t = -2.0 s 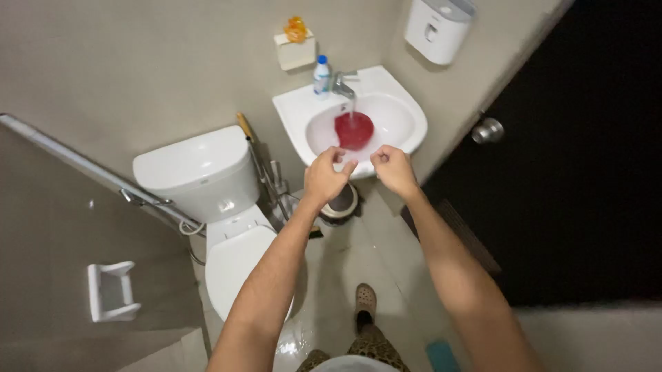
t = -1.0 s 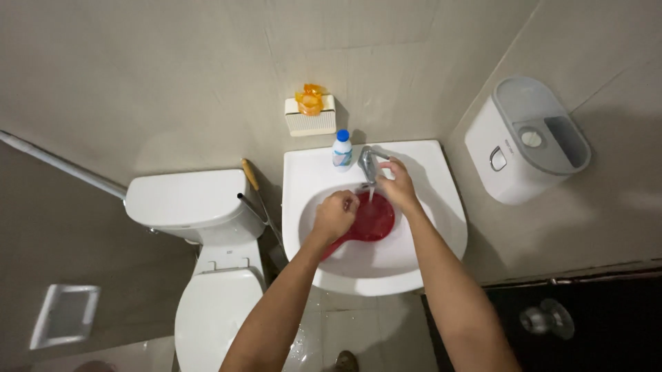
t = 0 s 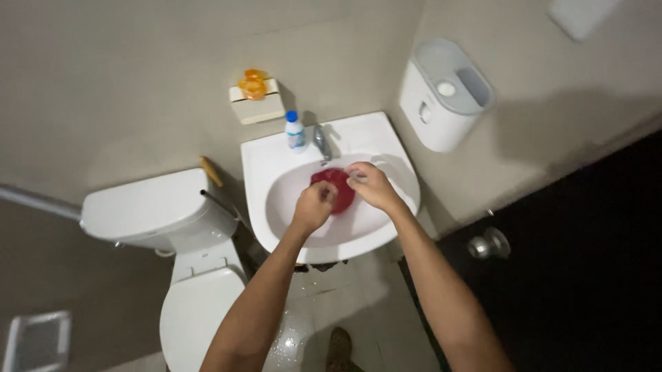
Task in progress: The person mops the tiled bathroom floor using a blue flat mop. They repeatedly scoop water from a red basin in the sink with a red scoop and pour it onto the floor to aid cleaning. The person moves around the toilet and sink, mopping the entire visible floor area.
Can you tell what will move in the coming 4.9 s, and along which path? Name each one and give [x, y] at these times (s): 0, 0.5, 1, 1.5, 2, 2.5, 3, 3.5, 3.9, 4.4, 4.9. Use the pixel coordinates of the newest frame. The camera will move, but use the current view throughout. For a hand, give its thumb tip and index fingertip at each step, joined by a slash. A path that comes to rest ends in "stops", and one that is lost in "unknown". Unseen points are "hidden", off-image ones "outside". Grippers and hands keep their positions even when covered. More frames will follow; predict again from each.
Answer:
left hand: [331, 195]/[334, 192] [352, 240]/[352, 237] [412, 323]/[413, 316] outside outside outside outside outside outside outside outside
right hand: [349, 182]/[347, 171] [368, 240]/[368, 227] [434, 335]/[439, 318] outside outside outside outside outside outside outside outside

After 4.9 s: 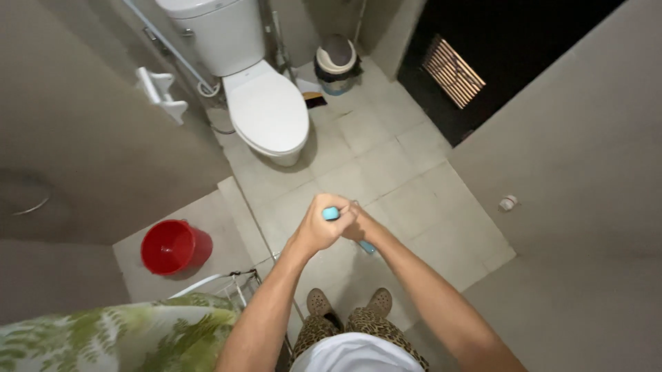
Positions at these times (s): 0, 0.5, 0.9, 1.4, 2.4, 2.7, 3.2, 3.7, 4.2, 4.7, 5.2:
blue flat mop: [343, 219] [325, 225] [403, 223] [400, 219] [378, 209] [397, 197] [371, 206] [365, 216] [414, 182] [435, 173] [459, 160]
left hand: [352, 211]/[334, 219] [321, 231]/[303, 239] [386, 257]/[373, 263] [380, 267]/[367, 271] [391, 242]/[379, 249] [392, 245]/[387, 249] [362, 230]/[350, 238] [338, 248]/[335, 251] [415, 233]/[409, 229] [461, 209]/[446, 222] [494, 201]/[486, 208]
right hand: [330, 220]/[330, 215] [313, 236]/[320, 235] [381, 243]/[381, 235] [374, 241]/[380, 240] [369, 228]/[373, 220] [388, 234]/[393, 215] [356, 234]/[356, 210] [354, 240]/[348, 231] [406, 221]/[403, 200] [419, 201]/[428, 203] [451, 178]/[447, 176]

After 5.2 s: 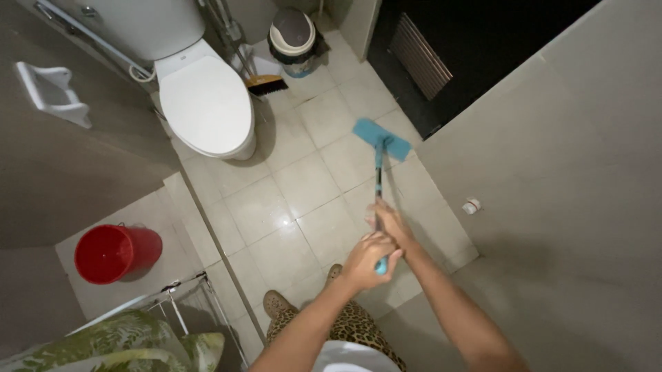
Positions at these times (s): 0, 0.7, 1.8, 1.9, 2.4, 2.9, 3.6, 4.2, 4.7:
blue flat mop: [379, 190] [425, 188] [460, 127] [466, 129] [539, 159] [475, 124] [484, 139] [428, 107] [406, 116]
left hand: [398, 252]/[391, 259] [426, 223]/[440, 204] [463, 175]/[464, 156] [474, 180]/[473, 158] [572, 204]/[567, 187] [496, 160]/[491, 156] [539, 187]/[525, 180] [454, 144]/[455, 139] [432, 157]/[423, 155]
right hand: [373, 206]/[374, 200] [449, 244]/[454, 235] [502, 187]/[499, 190] [510, 193]/[506, 194] [646, 217]/[641, 218] [534, 173]/[527, 176] [590, 203]/[584, 202] [502, 152]/[498, 150] [471, 167]/[469, 169]

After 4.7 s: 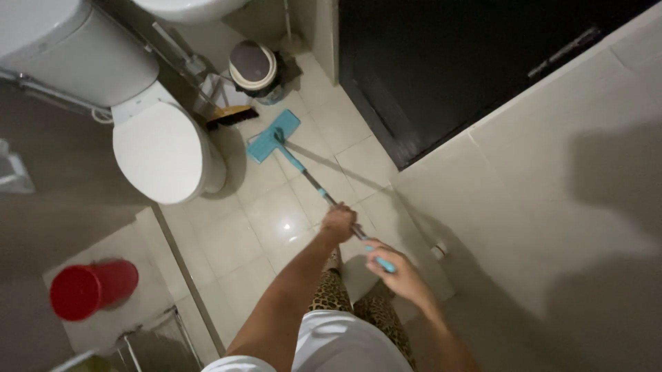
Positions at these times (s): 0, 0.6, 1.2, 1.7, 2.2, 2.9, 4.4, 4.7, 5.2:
blue flat mop: [321, 192] [443, 292] [328, 249] [329, 256] [360, 285] [289, 232] [284, 224] [295, 264] [300, 345]
left hand: [357, 228]/[349, 224] [506, 328]/[497, 320] [365, 273]/[360, 259] [368, 294]/[358, 281] [404, 318]/[399, 311] [320, 258]/[320, 239] [323, 248]/[318, 230] [350, 265]/[337, 252] [354, 309]/[345, 309]
right hand: [368, 266]/[368, 266] outside [389, 315]/[382, 306] [395, 338]/[389, 329] [446, 347]/[444, 353] [334, 302]/[329, 289] [331, 287]/[325, 276] [361, 298]/[353, 290] [376, 346]/[371, 349]

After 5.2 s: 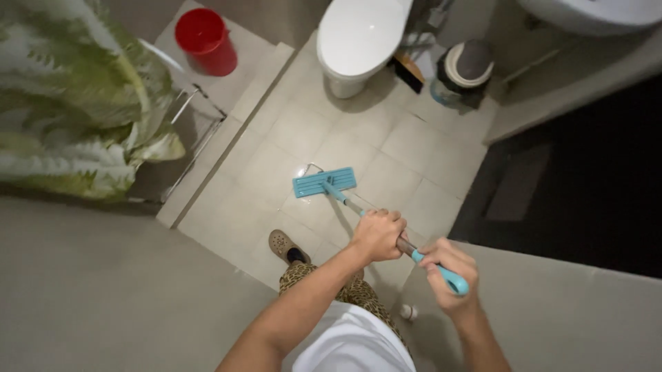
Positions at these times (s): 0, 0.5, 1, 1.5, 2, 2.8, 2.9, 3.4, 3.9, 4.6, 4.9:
blue flat mop: [362, 212] [326, 190] [292, 131] [213, 132] [213, 162] [141, 173] [124, 175] [146, 180] [216, 128] [189, 164] [179, 179]
left hand: [402, 241]/[397, 235] [362, 210]/[354, 206] [314, 170]/[314, 157] [192, 150]/[191, 155] [176, 171]/[173, 176] [108, 193]/[105, 199] [91, 194]/[91, 203] [101, 211]/[110, 226] [207, 169]/[203, 176] [153, 190]/[155, 199] [127, 210]/[132, 218]
right hand: [428, 267]/[423, 264] [366, 228]/[366, 226] [296, 184]/[298, 182] [233, 166]/[209, 138] [224, 182]/[222, 173] [164, 209]/[165, 193] [149, 212]/[148, 195] [180, 212]/[164, 203] [235, 157]/[227, 158] [201, 196]/[188, 189] [190, 213]/[183, 207]

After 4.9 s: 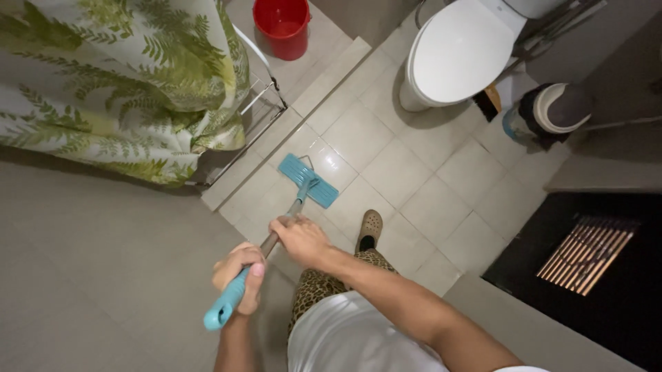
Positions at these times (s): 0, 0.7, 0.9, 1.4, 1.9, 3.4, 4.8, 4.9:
blue flat mop: [290, 215] [389, 190] [381, 195] [433, 221] [508, 188] [625, 75] outside outside
left hand: [261, 263]/[259, 265] [374, 252]/[374, 244] [365, 259]/[360, 251] [423, 264]/[416, 272] [527, 255]/[521, 249] outside outside outside
right hand: [282, 239]/[276, 231] [375, 219]/[376, 198] [368, 220]/[366, 204] [406, 240]/[409, 232] [472, 224]/[482, 194] [591, 91]/[588, 93] outside outside

